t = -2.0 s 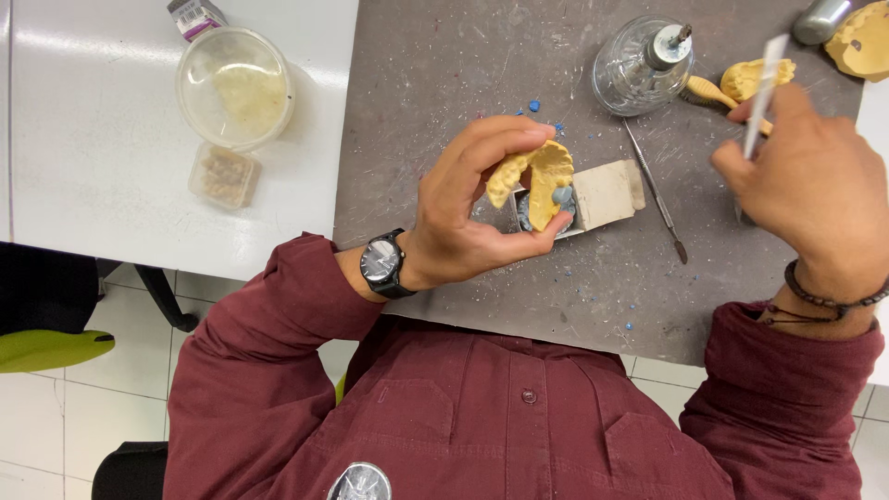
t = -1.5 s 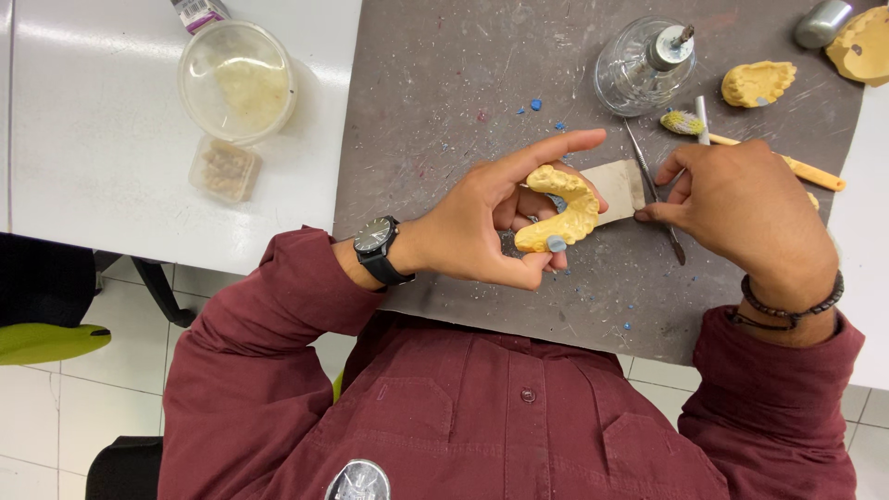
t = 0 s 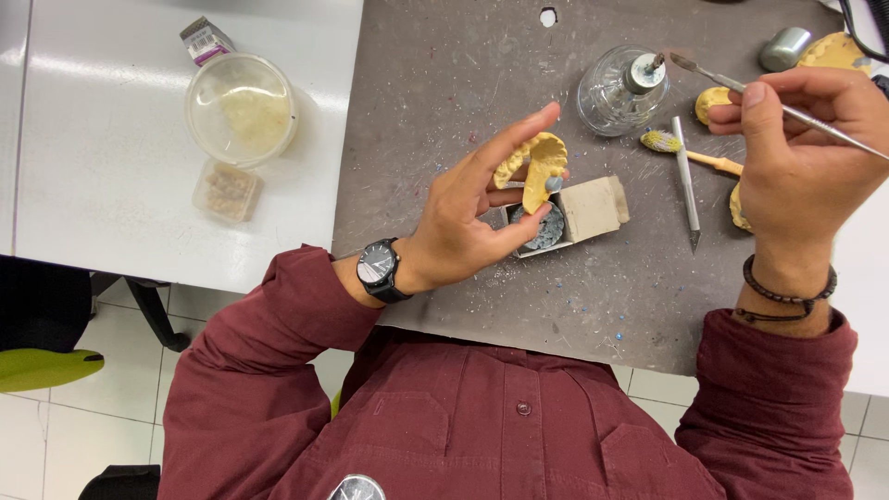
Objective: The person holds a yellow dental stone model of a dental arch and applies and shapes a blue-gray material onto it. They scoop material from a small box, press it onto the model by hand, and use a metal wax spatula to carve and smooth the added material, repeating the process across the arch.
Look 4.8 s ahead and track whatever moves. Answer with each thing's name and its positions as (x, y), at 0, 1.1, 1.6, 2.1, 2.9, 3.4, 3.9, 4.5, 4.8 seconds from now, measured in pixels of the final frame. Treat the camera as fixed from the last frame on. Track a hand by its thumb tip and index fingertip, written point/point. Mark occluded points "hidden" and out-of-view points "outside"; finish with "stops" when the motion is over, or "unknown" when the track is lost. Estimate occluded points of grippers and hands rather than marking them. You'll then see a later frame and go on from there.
yellow dental arch model: (536, 167) (534, 189) (533, 190) (531, 198) (520, 189) (504, 143) (515, 156) (529, 181) (536, 208)
metal wax spatula: (781, 107) (773, 114) (770, 116) (772, 118) (768, 116) (642, 216) (636, 204) (724, 209) (692, 252)
left hand: (542, 211)/(533, 121) (552, 223)/(542, 165) (552, 222)/(542, 165) (551, 223)/(547, 174) (547, 212)/(532, 153) (532, 187)/(506, 104) (537, 200)/(522, 117) (547, 214)/(538, 143) (550, 231)/(556, 173)
right hand: (768, 96)/(769, 90) (757, 101)/(763, 94) (753, 104)/(759, 97) (755, 107)/(760, 98) (745, 114)/(745, 100) (588, 225)/(590, 211) (584, 209)/(584, 195) (640, 192)/(669, 191) (613, 222)/(641, 225)

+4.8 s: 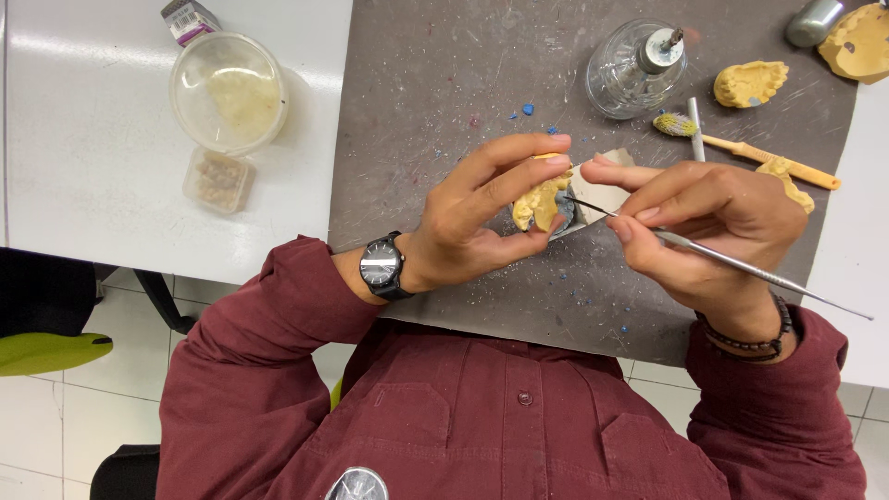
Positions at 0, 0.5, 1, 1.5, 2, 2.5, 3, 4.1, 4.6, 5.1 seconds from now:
yellow dental arch model: (540, 197) (544, 200) (543, 199) (542, 201) (542, 201) (541, 195) (536, 173) (533, 186) (527, 158) (527, 160)
metal wax spatula: (708, 253) (701, 257) (700, 257) (701, 256) (701, 255) (769, 231) (703, 148) (749, 175) (656, 216) (652, 208)
left hand: (554, 221)/(562, 161) (552, 222)/(573, 173) (553, 222)/(575, 174) (553, 223)/(572, 174) (554, 224)/(572, 175) (557, 224)/(557, 151) (552, 211)/(541, 125) (543, 209)/(551, 136) (535, 199)/(538, 100) (536, 203)/(543, 102)
right hand: (622, 213)/(652, 216) (607, 211)/(638, 222) (605, 211)/(634, 220) (604, 209)/(636, 218) (607, 210)/(637, 218) (669, 166)/(704, 171) (690, 116)/(699, 108) (675, 127)/(688, 119) (584, 200)/(608, 201) (583, 197)/(604, 200)

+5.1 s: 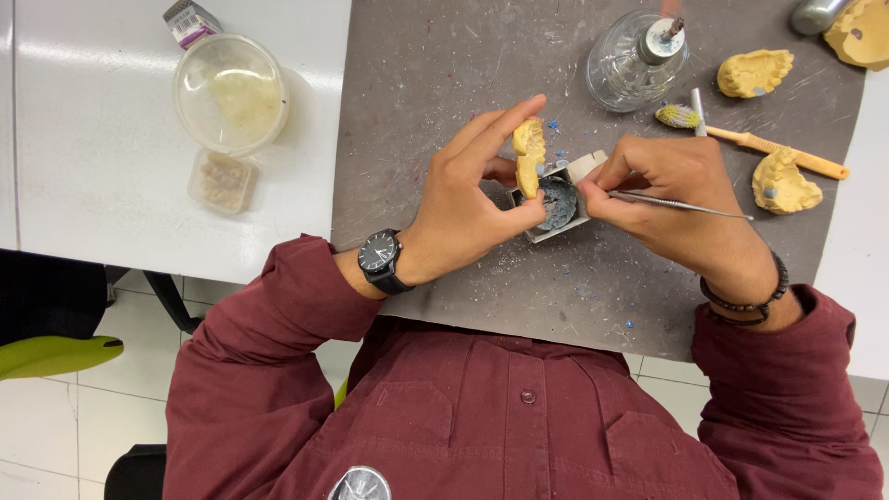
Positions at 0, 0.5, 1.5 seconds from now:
yellow dental arch model: (528, 156) (534, 183) (538, 197)
metal wax spatula: (656, 201) (705, 253) (707, 256)
left hand: (538, 199)/(543, 97) (545, 208)/(548, 132) (547, 215)/(559, 155)
right hand: (585, 192)/(607, 194) (611, 216)/(638, 210) (610, 210)/(639, 221)

